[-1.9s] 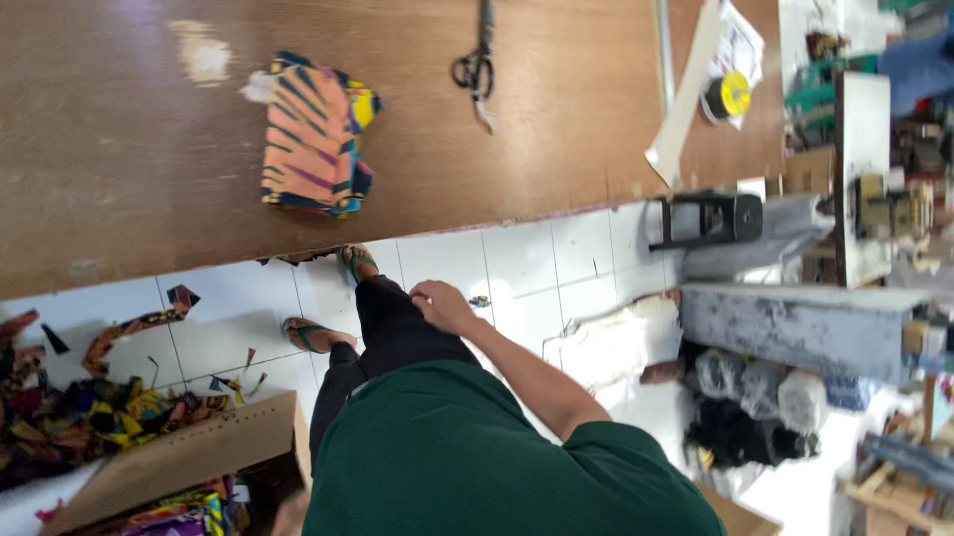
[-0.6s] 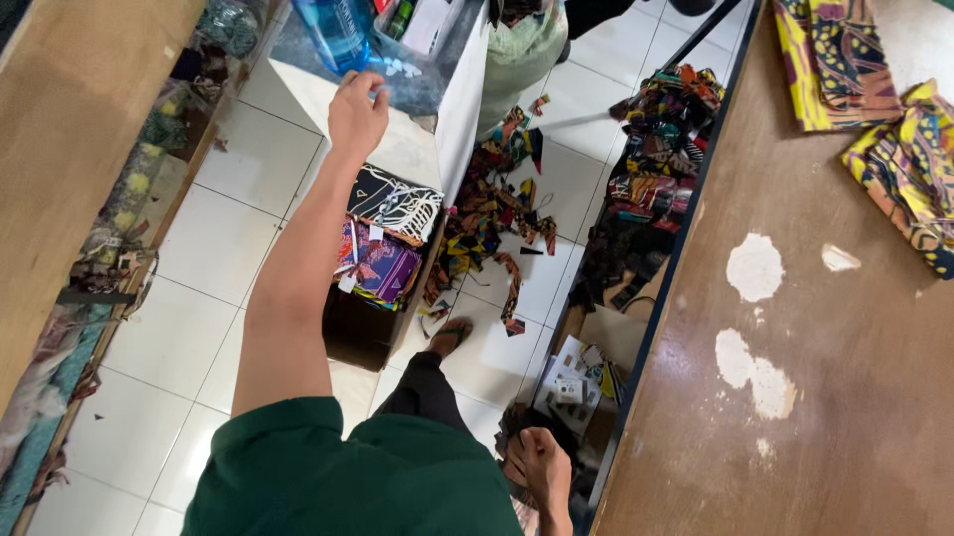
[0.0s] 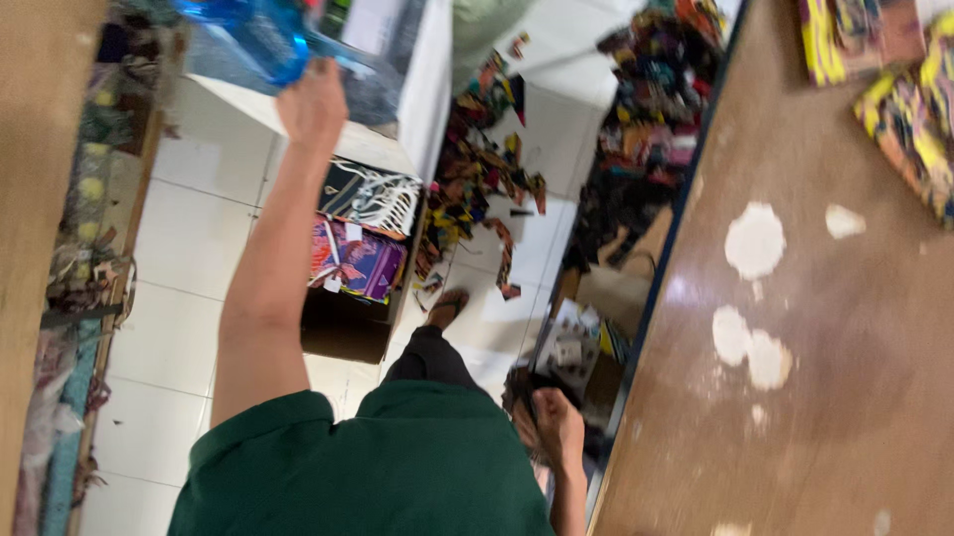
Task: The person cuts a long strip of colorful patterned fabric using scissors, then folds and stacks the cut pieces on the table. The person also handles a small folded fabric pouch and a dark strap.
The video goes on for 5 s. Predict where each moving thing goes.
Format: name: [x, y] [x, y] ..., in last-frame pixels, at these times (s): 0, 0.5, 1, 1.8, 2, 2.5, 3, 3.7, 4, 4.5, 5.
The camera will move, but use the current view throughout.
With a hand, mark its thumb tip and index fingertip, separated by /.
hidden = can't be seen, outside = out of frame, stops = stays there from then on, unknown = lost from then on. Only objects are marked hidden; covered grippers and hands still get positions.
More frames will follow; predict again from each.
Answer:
folded orange patterned fabric stack: [670, 520] [670, 520] [670, 520] outside outside outside outside stops
left hand: [331, 70]/[328, 70] [515, 322]/[534, 316] [622, 514]/[623, 507] outside outside outside outside outside outside outside outside
right hand: [539, 395]/[542, 394] [558, 382]/[566, 371] [611, 521]/[622, 513] outside outside outside outside outside outside outside outside

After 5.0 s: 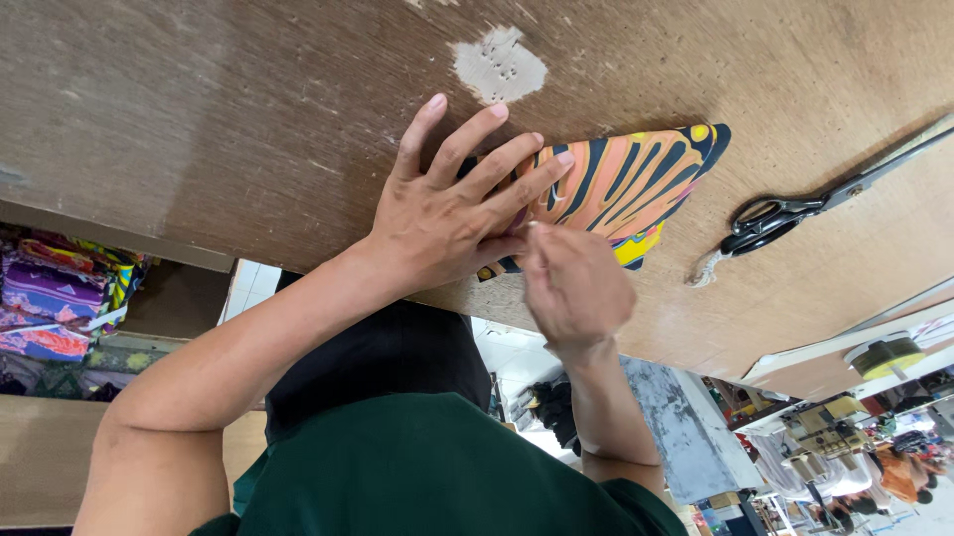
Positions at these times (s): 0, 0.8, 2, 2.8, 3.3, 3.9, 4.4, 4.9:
folded orange patterned fabric stack: [589, 195] [587, 194] [584, 198] [584, 200] [584, 203] [579, 199] outside outside
small white chalk piece: [532, 225] [552, 214] [570, 217] [589, 214] [606, 209] [628, 198] hidden hidden
left hand: [528, 241]/[557, 162] [529, 247]/[553, 166] [524, 256]/[553, 166] [519, 261]/[557, 165] [527, 257]/[556, 166] [529, 252]/[557, 168] [533, 283]/[546, 201] [310, 394]/[313, 372]
right hand: [533, 230]/[538, 228] [555, 222]/[559, 221] [575, 220]/[584, 218] [590, 218]/[600, 215] [607, 209]/[615, 211] [639, 208]/[648, 207] [607, 328]/[613, 331] [338, 381]/[337, 361]

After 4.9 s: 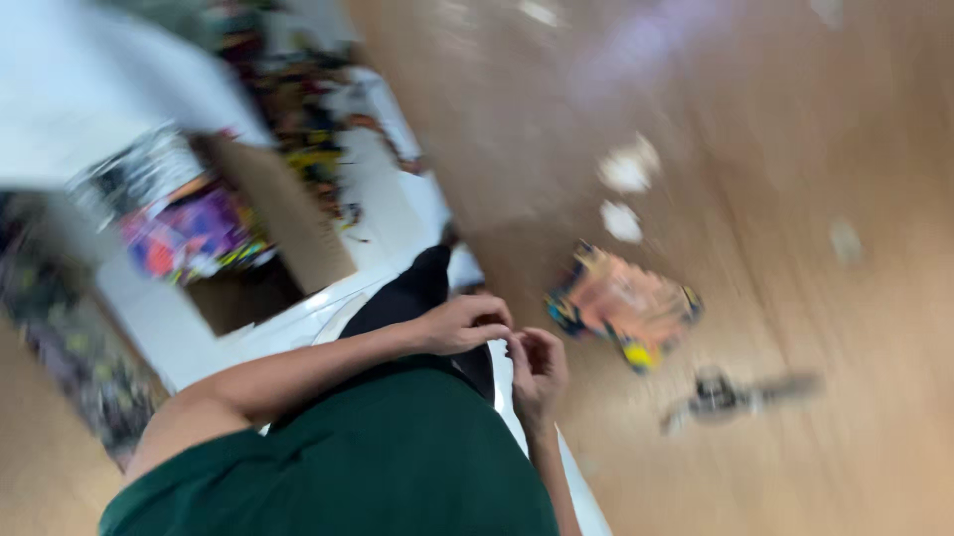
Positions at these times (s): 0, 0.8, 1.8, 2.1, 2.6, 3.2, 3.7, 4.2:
long dark fabric strap: hidden hidden hidden hidden hidden [572, 287] [520, 247] [558, 327]
left hand: [503, 334]/[503, 327] outside [429, 304]/[424, 299] [430, 314]/[427, 312] [433, 316]/[432, 313] [435, 305]/[434, 303] [486, 246]/[495, 236] [525, 286]/[520, 266]
right hand: [510, 341]/[523, 329] [394, 331]/[401, 327] [532, 242]/[535, 243] [531, 195]/[544, 201] [559, 210]/[582, 214] [589, 256]/[587, 270] [523, 267]/[525, 265] [586, 377]/[594, 376]

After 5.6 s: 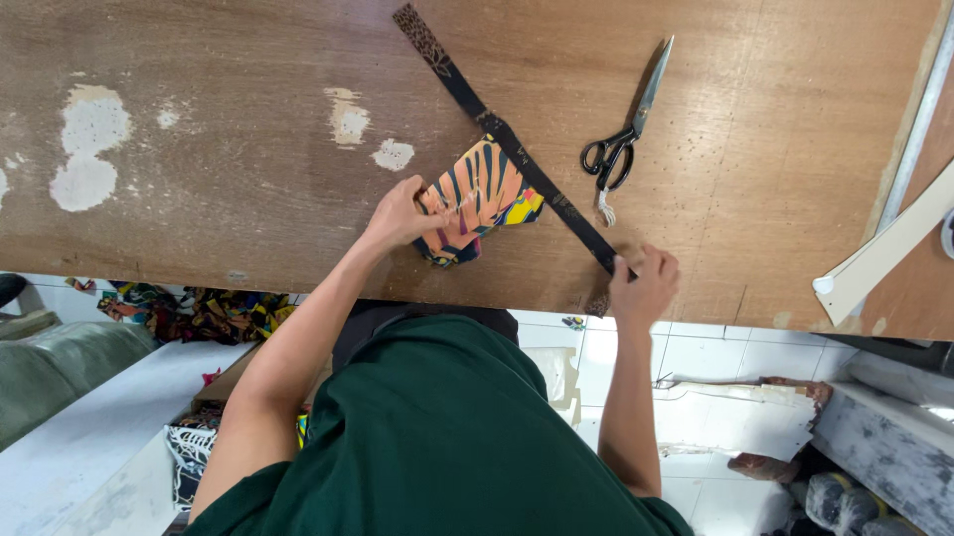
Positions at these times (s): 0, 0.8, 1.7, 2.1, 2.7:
folded orange patterned fabric stack: [477, 198] [365, 205] [475, 159] stops
long dark fabric strap: [526, 164] [484, 220] [499, 222] [495, 225] [498, 209]
left hand: [449, 219]/[423, 195] [331, 254]/[332, 199] [411, 180]/[420, 160] [418, 144]/[415, 138] [454, 98]/[445, 96]
right hand: [618, 261]/[644, 249] [473, 254]/[493, 218] [544, 244]/[550, 240] [538, 248]/[544, 247] [522, 254]/[531, 256]

